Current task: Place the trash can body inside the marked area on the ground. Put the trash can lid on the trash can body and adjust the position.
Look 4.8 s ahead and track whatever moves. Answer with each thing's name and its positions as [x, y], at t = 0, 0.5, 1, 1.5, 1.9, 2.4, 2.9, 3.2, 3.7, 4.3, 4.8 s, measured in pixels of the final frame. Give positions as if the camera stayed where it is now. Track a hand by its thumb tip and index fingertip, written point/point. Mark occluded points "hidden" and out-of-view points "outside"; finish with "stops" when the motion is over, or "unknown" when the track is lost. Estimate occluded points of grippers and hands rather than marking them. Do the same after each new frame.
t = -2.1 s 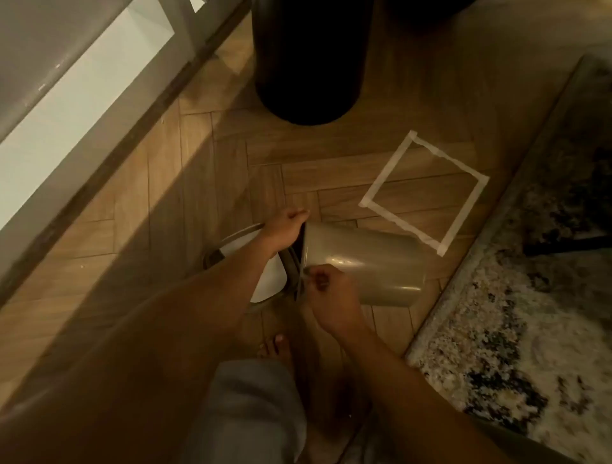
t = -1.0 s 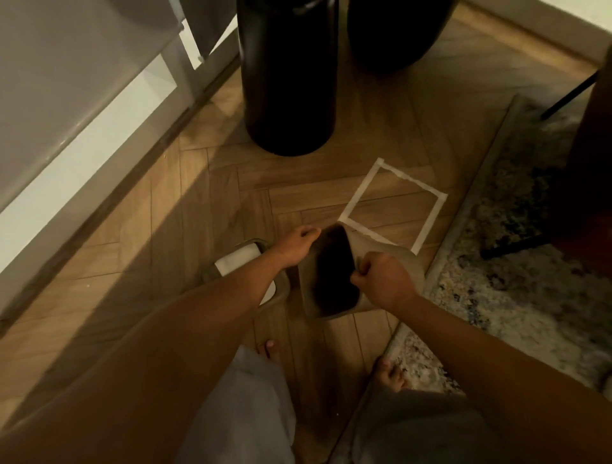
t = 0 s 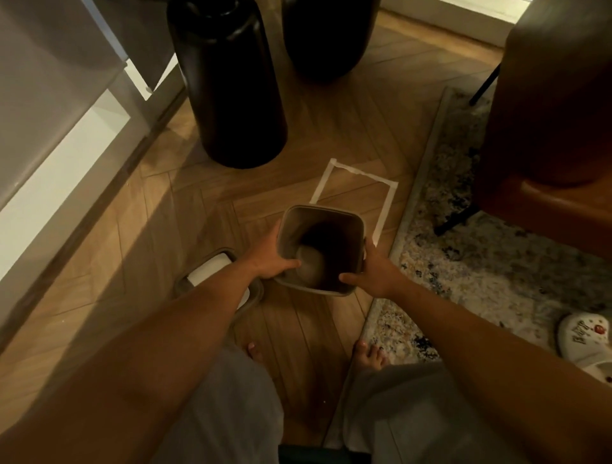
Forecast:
beige trash can body: [321, 251] [330, 242] [337, 250] [341, 267] [340, 268] [334, 278] [338, 262] stops
beige trash can lid with white swing flap: [218, 281] [218, 281] [218, 281] [218, 281] [218, 281] [218, 281] [215, 287] [217, 287] [217, 289] [215, 265] [246, 258]
left hand: [304, 263]/[293, 218] [310, 264]/[299, 218] [306, 279]/[307, 225] [305, 288]/[315, 242] [289, 267]/[279, 238] [227, 256]/[218, 246] [182, 281]/[185, 288] [160, 283]/[168, 295] [179, 284]/[183, 281] [186, 244]/[183, 239] [235, 218]/[227, 215]
right hand: [338, 280]/[357, 237] [348, 281]/[364, 237] [358, 295]/[378, 241] [365, 314]/[382, 263] [355, 266]/[374, 235] [294, 237]/[303, 205] [232, 248]/[237, 225] [229, 262]/[240, 251] [221, 280]/[232, 270] [214, 272]/[221, 259] [241, 269]/[238, 262]

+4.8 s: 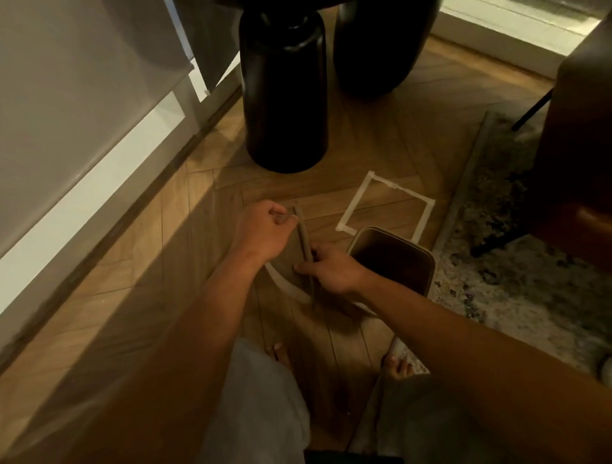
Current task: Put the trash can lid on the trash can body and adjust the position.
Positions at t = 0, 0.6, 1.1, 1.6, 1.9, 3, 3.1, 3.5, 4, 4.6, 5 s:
beige trash can body: [390, 269] [390, 269] [390, 269] [390, 269] [390, 269] [390, 269] [390, 269] [379, 312] [374, 309] [371, 299] [371, 281]
beige trash can lid with white swing flap: [293, 256] [369, 231] [398, 235] [392, 262] [391, 269] [395, 269] [397, 270] [397, 273] [392, 271] [387, 261] [389, 237]
left hand: [295, 215]/[287, 212] [347, 211]/[321, 216] [375, 228]/[358, 211] [369, 257]/[358, 227] [365, 265]/[357, 232] [375, 263]/[362, 235] [376, 262]/[362, 235] [369, 271]/[350, 241] [375, 294]/[355, 252] [357, 286]/[350, 242] [362, 255]/[351, 222]
right hand: [296, 265]/[291, 258] [410, 222]/[400, 210] [446, 248]/[433, 240] [442, 268]/[433, 283] [437, 269]/[424, 286] [427, 276]/[434, 272] [424, 288]/[433, 273] [424, 311]/[427, 280] [394, 319]/[441, 276] [395, 316]/[430, 267] [407, 289]/[425, 246]

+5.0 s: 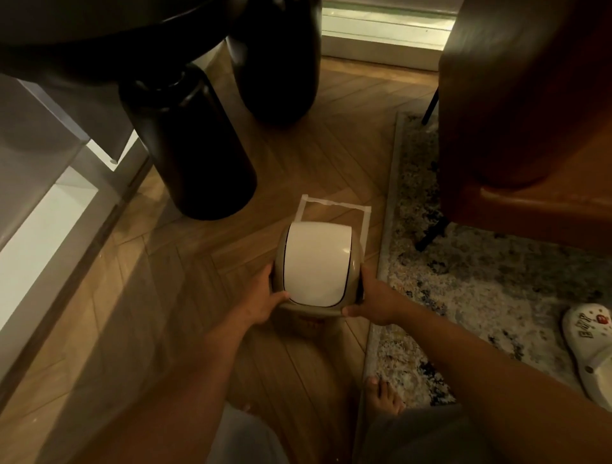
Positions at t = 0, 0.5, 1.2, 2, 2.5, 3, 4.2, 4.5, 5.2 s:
beige trash can body: [314, 314] [316, 310] [319, 306] [322, 278] [322, 281] [329, 252] [340, 210] stops
beige trash can lid with white swing flap: [318, 265] [314, 250] [320, 262] [324, 236] [325, 241] [334, 210] [344, 169] stops
left hand: [291, 293]/[275, 260] [290, 285]/[271, 255] [304, 303]/[279, 254] [303, 275]/[283, 238] [303, 276]/[288, 242] [311, 244]/[298, 212] [323, 199]/[315, 173] [323, 200]/[313, 174] [317, 199]/[307, 174]
right hand: [345, 315]/[354, 264] [343, 299]/[350, 250] [345, 309]/[357, 256] [348, 283]/[366, 232] [341, 283]/[365, 235] [347, 252]/[371, 211] [355, 206]/[381, 173] [355, 207]/[381, 176] [351, 206]/[378, 177]

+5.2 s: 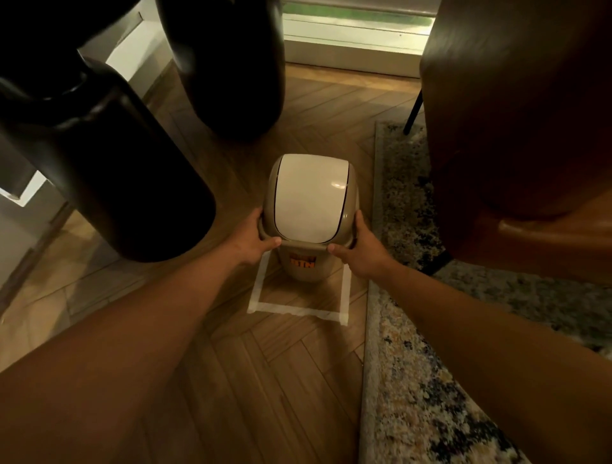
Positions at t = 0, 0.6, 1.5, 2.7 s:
right hand: [328, 248]/[360, 206] [329, 248]/[348, 211] [337, 244]/[348, 214] [331, 247]/[352, 209]

